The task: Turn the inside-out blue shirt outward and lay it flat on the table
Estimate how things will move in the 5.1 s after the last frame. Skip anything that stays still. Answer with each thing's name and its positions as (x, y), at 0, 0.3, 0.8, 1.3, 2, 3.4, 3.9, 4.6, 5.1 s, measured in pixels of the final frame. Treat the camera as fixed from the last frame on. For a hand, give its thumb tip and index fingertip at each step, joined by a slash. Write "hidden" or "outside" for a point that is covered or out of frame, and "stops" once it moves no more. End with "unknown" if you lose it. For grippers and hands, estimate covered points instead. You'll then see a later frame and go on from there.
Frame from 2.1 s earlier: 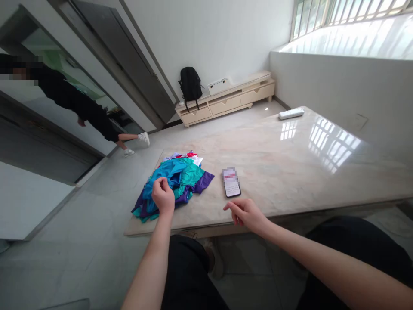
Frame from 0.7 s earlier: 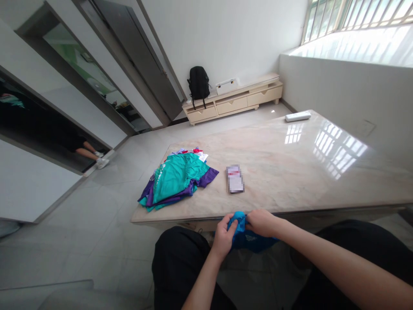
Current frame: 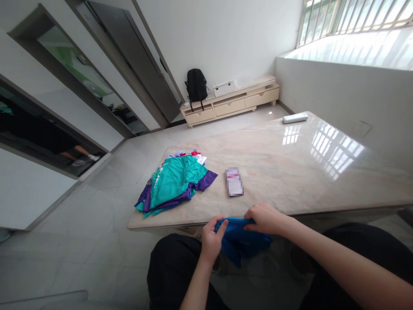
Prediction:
blue T-shirt: (242, 239) (242, 227) (250, 220) (250, 221) (249, 222) (249, 218) (230, 227) (247, 227) (244, 252)
left hand: (227, 221)/(227, 221) (209, 214)/(210, 213) (211, 213)/(213, 215) (214, 215)/(216, 215) (214, 216)/(215, 216) (209, 215)/(210, 214) (181, 219)/(182, 215) (212, 216)/(209, 219) (230, 219)/(228, 221)
right hand: (247, 228)/(252, 226) (256, 212)/(260, 210) (256, 197)/(256, 199) (263, 199)/(264, 197) (262, 200)/(264, 196) (261, 190)/(257, 191) (269, 206)/(259, 202) (264, 196)/(274, 201) (231, 229)/(238, 234)

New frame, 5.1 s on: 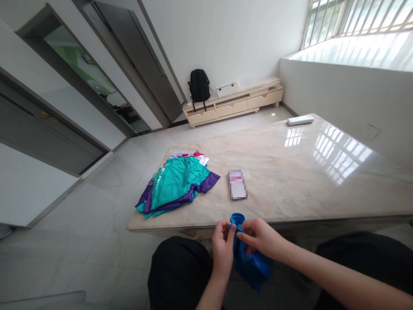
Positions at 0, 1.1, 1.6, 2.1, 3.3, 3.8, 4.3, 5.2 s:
blue T-shirt: (249, 260) (247, 248) (247, 247) (246, 238) (250, 252) (269, 306) (266, 282) (263, 296)
left hand: (234, 224)/(232, 226) (239, 232)/(244, 227) (230, 232)/(233, 230) (225, 226)/(229, 221) (219, 254)/(226, 246) (244, 309)/(233, 277) (233, 268)/(235, 259) (231, 276)/(237, 273)
right hand: (236, 235)/(242, 241) (247, 237)/(250, 245) (260, 263)/(239, 232) (255, 218)/(247, 218) (270, 252)/(261, 245) outside/(280, 292) (282, 297)/(272, 288) (281, 288)/(279, 288)

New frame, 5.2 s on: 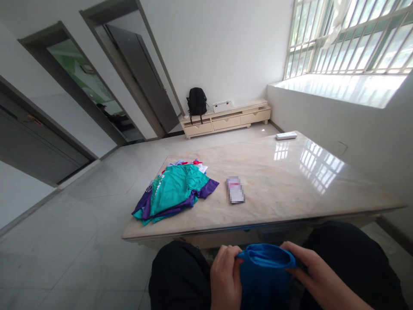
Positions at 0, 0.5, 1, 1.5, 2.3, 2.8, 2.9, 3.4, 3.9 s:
blue T-shirt: (266, 276) (271, 266) (294, 196) (311, 141) (306, 206) (298, 188) (293, 176) (281, 174) (283, 176)
right hand: (280, 265)/(278, 267) (287, 256)/(286, 265) unknown

